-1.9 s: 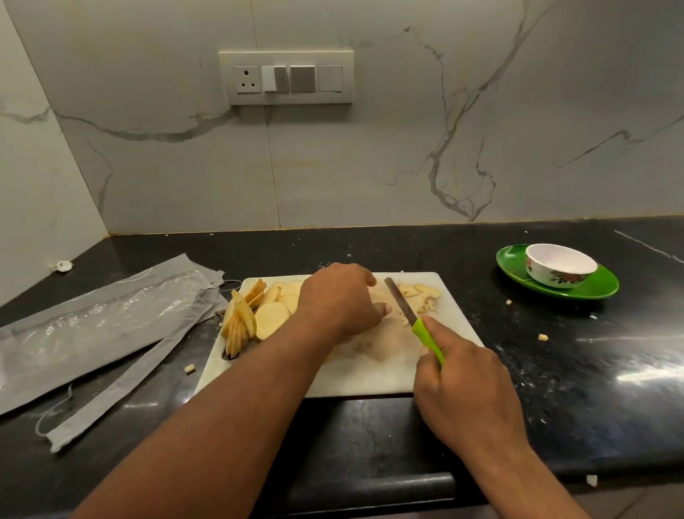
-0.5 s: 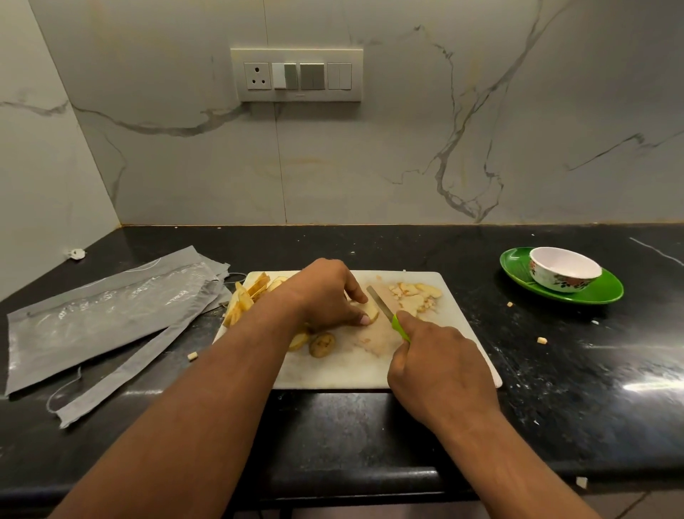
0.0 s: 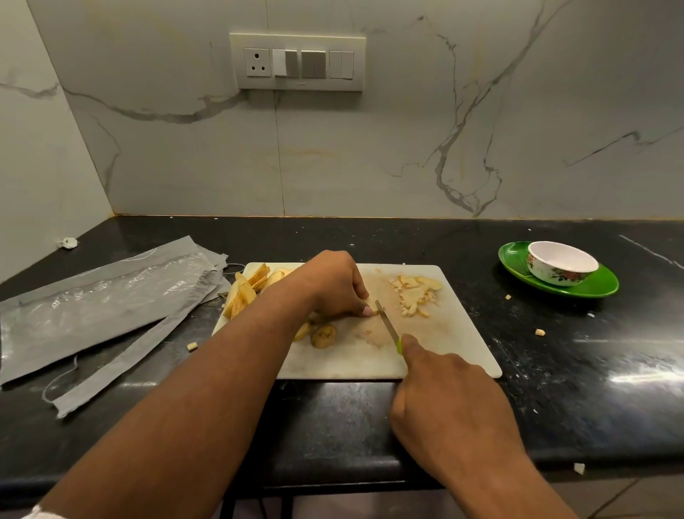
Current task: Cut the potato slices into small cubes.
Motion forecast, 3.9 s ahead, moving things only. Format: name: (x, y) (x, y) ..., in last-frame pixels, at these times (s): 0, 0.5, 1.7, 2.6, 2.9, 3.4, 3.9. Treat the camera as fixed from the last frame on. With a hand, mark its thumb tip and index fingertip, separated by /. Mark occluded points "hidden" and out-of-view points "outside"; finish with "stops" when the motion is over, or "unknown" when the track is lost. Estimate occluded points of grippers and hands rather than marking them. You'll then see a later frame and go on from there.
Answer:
green-handled knife: (395, 338) (382, 313) (394, 356) (386, 334) (366, 313) (387, 347) (369, 317)
left hand: (371, 304)/(366, 292) (370, 306)/(363, 298) (363, 303)/(361, 297) (360, 302)/(356, 296) (353, 303)/(356, 299) (354, 298)/(357, 295) (341, 267)/(348, 259)
right hand: (410, 367)/(401, 315) (395, 331)/(389, 289) (404, 379)/(401, 318) (402, 353)/(395, 299) (372, 329)/(371, 287) (403, 360)/(396, 308) (382, 337)/(380, 290)

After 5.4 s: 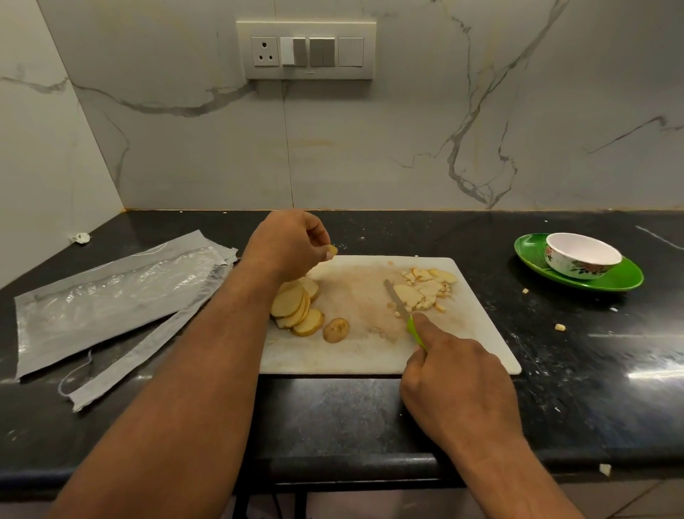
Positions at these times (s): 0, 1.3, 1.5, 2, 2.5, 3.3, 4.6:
green-handled knife: (409, 319) (396, 301) (395, 302) (394, 306) (407, 338) (387, 307) (393, 311)
pale potato slice: (330, 251) (376, 292) stops
left hand: (332, 251)/(327, 246) (379, 296)/(371, 282) (370, 293)/(369, 284) (371, 292)/(368, 283) (371, 293)/(366, 285) (363, 291)/(363, 288) (364, 294)/(361, 289)
right hand: (422, 333)/(419, 289) (408, 311)/(399, 281) (402, 315)/(393, 284) (401, 320)/(393, 284) (418, 354)/(407, 297) (397, 326)/(392, 282) (406, 329)/(401, 277)

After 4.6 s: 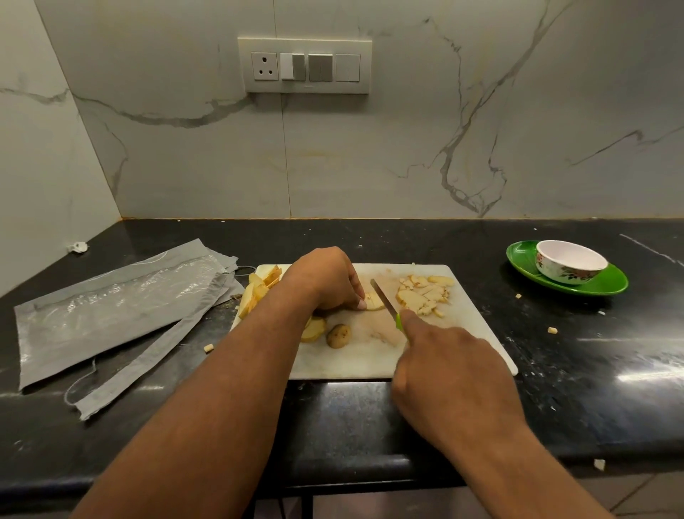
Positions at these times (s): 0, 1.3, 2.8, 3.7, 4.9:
pale potato slice: (372, 302) (384, 294) (379, 298) (374, 297) (377, 302)
left hand: (364, 300)/(361, 295) (397, 302)/(387, 288) (380, 304)/(372, 292) (376, 304)/(361, 302) (370, 306)/(364, 300)
right hand: (408, 333)/(402, 283) (414, 321)/(409, 283) (402, 330)/(399, 286) (400, 328)/(394, 284) (405, 350)/(397, 295)

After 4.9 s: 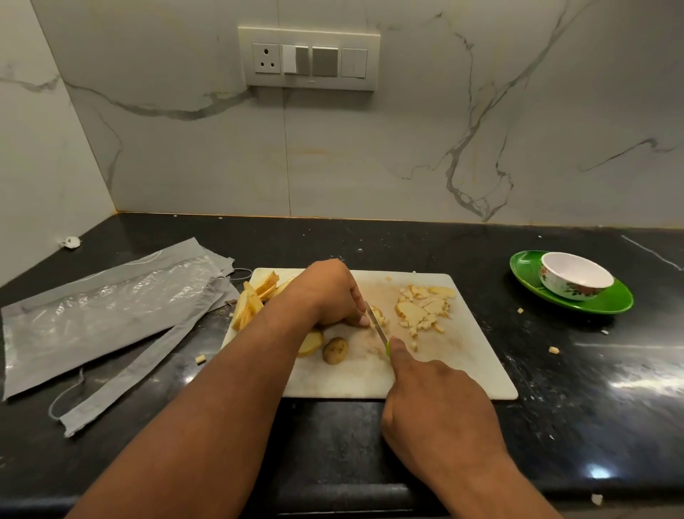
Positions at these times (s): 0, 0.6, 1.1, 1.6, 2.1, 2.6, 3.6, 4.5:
green-handled knife: (386, 344) (403, 343) (397, 371) (369, 347) (384, 344) (403, 344) (424, 340) (411, 341)
large round potato slice: hidden hidden hidden (288, 320) (288, 320) (286, 319) (366, 300) (371, 303)
left hand: (367, 318)/(362, 310) (368, 315)/(366, 309) (370, 316)/(366, 311) (349, 269)/(352, 265) (319, 287)/(314, 276) (302, 323)/(302, 290) (370, 294)/(367, 264) (373, 305)/(364, 295)
right hand: (402, 371)/(396, 312) (418, 360)/(409, 307) (409, 390)/(402, 331) (382, 376)/(378, 317) (398, 364)/(395, 310) (418, 356)/(409, 310) (435, 356)/(429, 309) (422, 353)/(406, 305)

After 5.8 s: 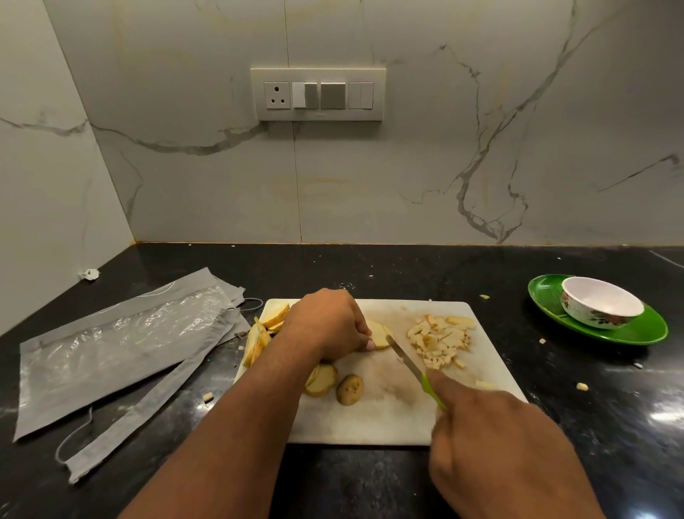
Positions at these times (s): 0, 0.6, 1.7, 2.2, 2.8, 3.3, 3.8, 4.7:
green-handled knife: (422, 379) (416, 396) (374, 347) (381, 345) (380, 352) (388, 387) (440, 356) (448, 353)
left hand: (375, 337)/(366, 330) (372, 336)/(364, 329) (361, 333)/(360, 328) (361, 333)/(358, 326) (360, 331)/(355, 326) (358, 333)/(353, 329) (409, 340)/(364, 313) (397, 335)/(400, 328)
right hand: (431, 393)/(416, 336) (420, 409)/(406, 346) (377, 371)/(372, 333) (386, 370)/(380, 326) (384, 381)/(378, 335) (380, 427)/(381, 353) (448, 374)/(441, 323) (459, 382)/(450, 338)

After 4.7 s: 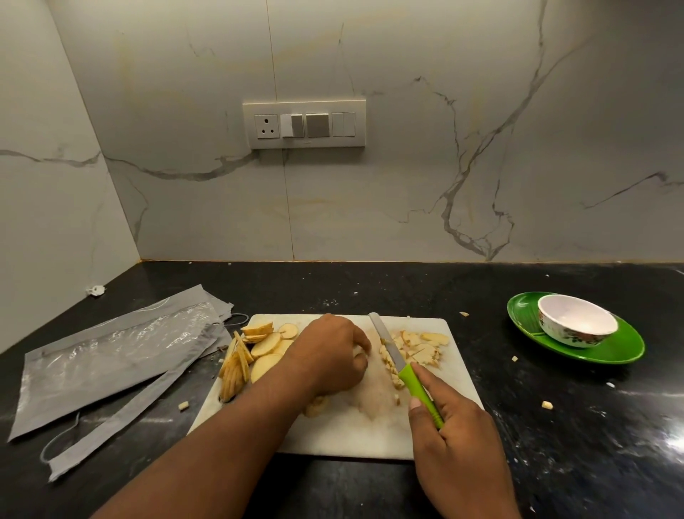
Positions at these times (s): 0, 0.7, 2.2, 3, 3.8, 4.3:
green-handled knife: (403, 368) (396, 373) (384, 380) stops
large round potato slice: (360, 352) (341, 358) (350, 361) stops
left hand: (367, 350)/(373, 343) (339, 373)/(337, 332) (337, 366)/(352, 336) (332, 336)/(339, 333) (345, 325)/(348, 326) (357, 318)/(360, 305)
right hand: (411, 396)/(406, 354) (406, 398)/(397, 355) (397, 400)/(393, 356) (391, 398)/(389, 352) (392, 397)/(390, 351) (395, 397)/(394, 354)

